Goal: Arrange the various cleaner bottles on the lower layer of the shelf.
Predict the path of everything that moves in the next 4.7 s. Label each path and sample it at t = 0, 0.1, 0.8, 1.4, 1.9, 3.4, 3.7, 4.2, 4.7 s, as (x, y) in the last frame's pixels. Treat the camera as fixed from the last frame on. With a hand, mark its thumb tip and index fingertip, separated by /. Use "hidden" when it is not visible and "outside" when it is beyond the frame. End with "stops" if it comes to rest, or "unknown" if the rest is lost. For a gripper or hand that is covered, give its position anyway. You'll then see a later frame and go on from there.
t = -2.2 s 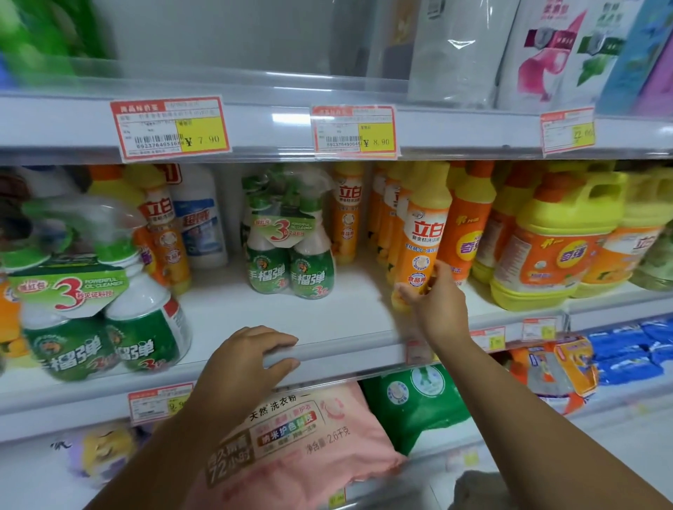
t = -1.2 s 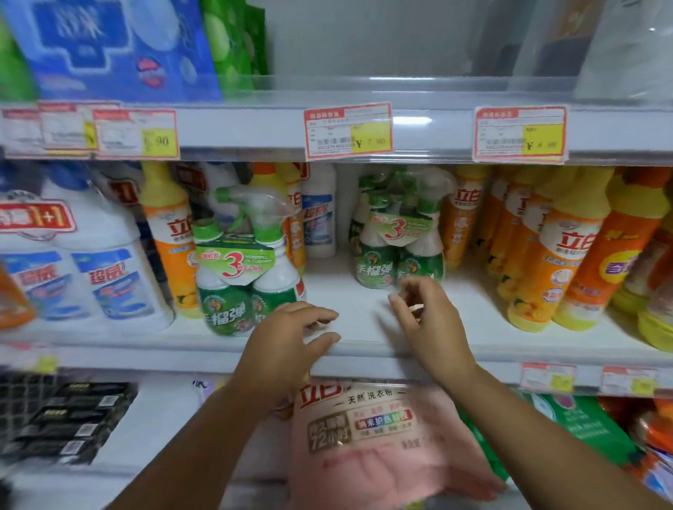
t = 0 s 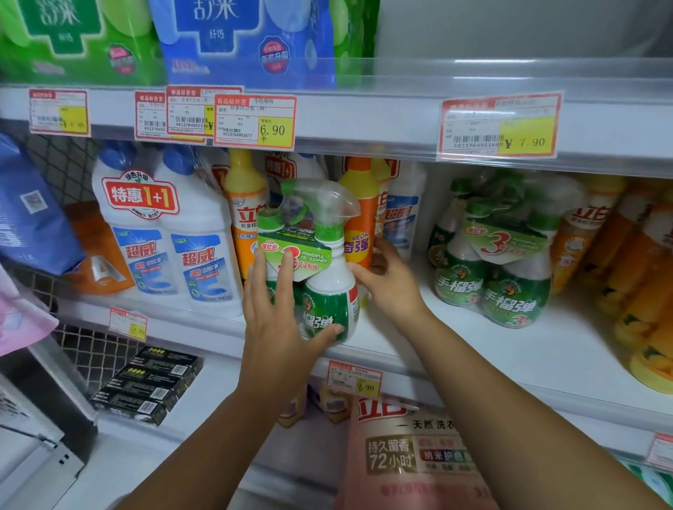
orange-capped yellow dish soap bottle: (359, 229) (368, 237) (608, 297) outside outside outside stops
yellow-capped orange dish soap bottle: (381, 210) (381, 210) (381, 210) (381, 210) (381, 210) (381, 210) (381, 210) (409, 242) (627, 290)
left hand: (341, 325)/(291, 250) (340, 327)/(292, 255) (567, 392)/(541, 307) (559, 385)/(538, 333) (540, 399)/(519, 346) (408, 369)/(404, 335) (382, 379)/(387, 344) (389, 361)/(393, 333) (414, 377)/(413, 348)
right hand: (346, 263)/(362, 236) (357, 268)/(373, 240) (568, 339)/(579, 300) outside outside (461, 310)/(466, 286) (354, 253)/(374, 223) (385, 275)/(406, 244) (574, 318)/(620, 294)

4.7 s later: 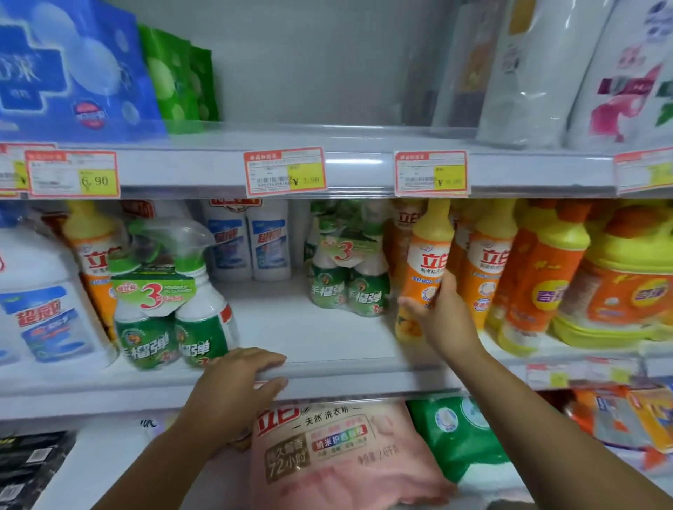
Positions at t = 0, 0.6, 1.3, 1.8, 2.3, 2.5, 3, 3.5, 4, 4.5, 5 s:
yellow-capped orange dish soap bottle: (425, 271) (421, 249) (416, 245) (408, 245) stops
green and white spray cleaner twin pack: (168, 300) (168, 300) (168, 300) (168, 300) (168, 300) (168, 300) (168, 300) (170, 300) (310, 281) (343, 273) (343, 272)
green and white spray cleaner twin pack: (349, 263) (349, 263) (349, 263) (349, 260) (337, 252) (337, 253) (337, 254) (319, 257) hidden hidden hidden
left hand: (287, 376)/(288, 352) (296, 372)/(298, 359) (289, 376)/(292, 354) (249, 374)/(254, 347) (250, 367)/(255, 340) (249, 370)/(253, 343) (217, 363)/(218, 339) (163, 347)/(128, 306) (281, 339)/(269, 297) (314, 320)/(304, 284) (277, 323)/(268, 294)
right hand: (399, 299)/(426, 275) (401, 268)/(427, 253) (398, 267)/(422, 257) (354, 301)/(379, 262) (349, 288)/(374, 257) (342, 289)/(371, 251) (344, 288)/(374, 253) (190, 359)/(212, 295) (324, 323)/(341, 283) (359, 311)/(374, 270) (347, 295)/(370, 268)

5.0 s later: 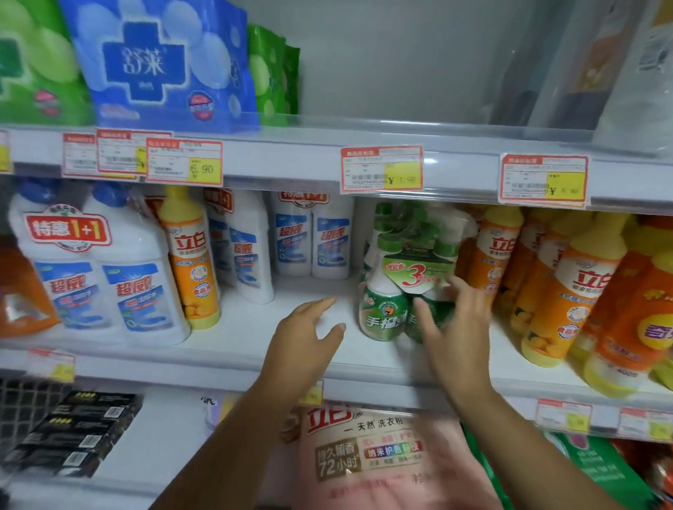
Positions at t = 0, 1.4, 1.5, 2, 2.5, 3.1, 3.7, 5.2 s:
yellow-capped orange dish soap bottle: (190, 258) (360, 286) (401, 290) (510, 286) (508, 280) (506, 278) (486, 287) (486, 287)
white and blue toilet cleaner twin pack: (237, 244) (237, 244) (237, 244) (237, 244) (237, 244) (237, 244) (237, 244) (304, 246)
left hand: (343, 323)/(334, 293) (277, 369)/(275, 339) (302, 371)/(301, 341) (358, 366)/(362, 349) (348, 366)/(352, 350) (346, 368)/(350, 346) (233, 333)/(232, 312) (290, 295)/(261, 248)
right hand: (416, 303)/(443, 277) (354, 303)/(358, 276) (392, 308)/(396, 281) (492, 301)/(509, 277) (477, 313)/(507, 292) (462, 325)/(495, 305) (266, 294)/(280, 270) (309, 305)/(337, 258)

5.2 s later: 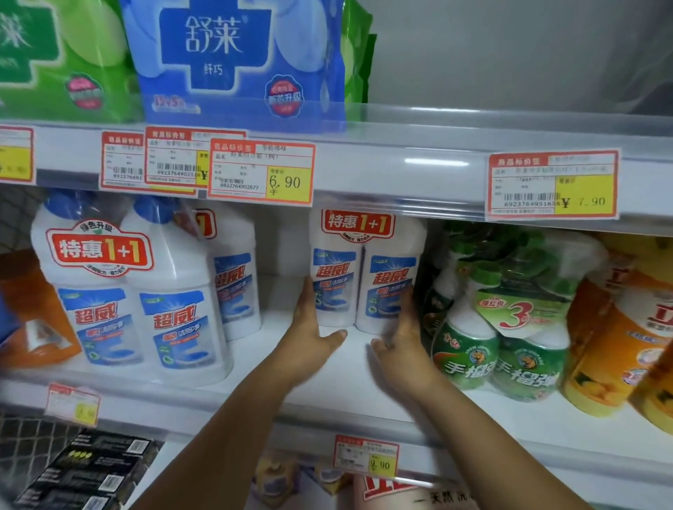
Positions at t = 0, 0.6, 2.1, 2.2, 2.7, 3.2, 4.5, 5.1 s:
white and blue toilet cleaner twin pack: (131, 289) (131, 289) (353, 291) (355, 288) (362, 280) (362, 281) (362, 281) hidden
white and blue toilet cleaner twin pack: (226, 271) (226, 271) (226, 271) (226, 271) (226, 271) (226, 271) (335, 310) (366, 302)
left hand: (348, 328)/(314, 269) (333, 335)/(320, 291) (270, 384)/(252, 327) (292, 376)/(264, 315) (331, 345)/(316, 297) (270, 354)/(258, 313) (293, 369)/(283, 325) (330, 351)/(316, 310)
right hand: (368, 340)/(401, 283) (368, 343)/(398, 296) (370, 363)/(390, 319) (375, 354)/(396, 318) (384, 340)/(400, 306) (366, 351)/(391, 315) (363, 378)/(366, 345) (392, 380)/(407, 330)

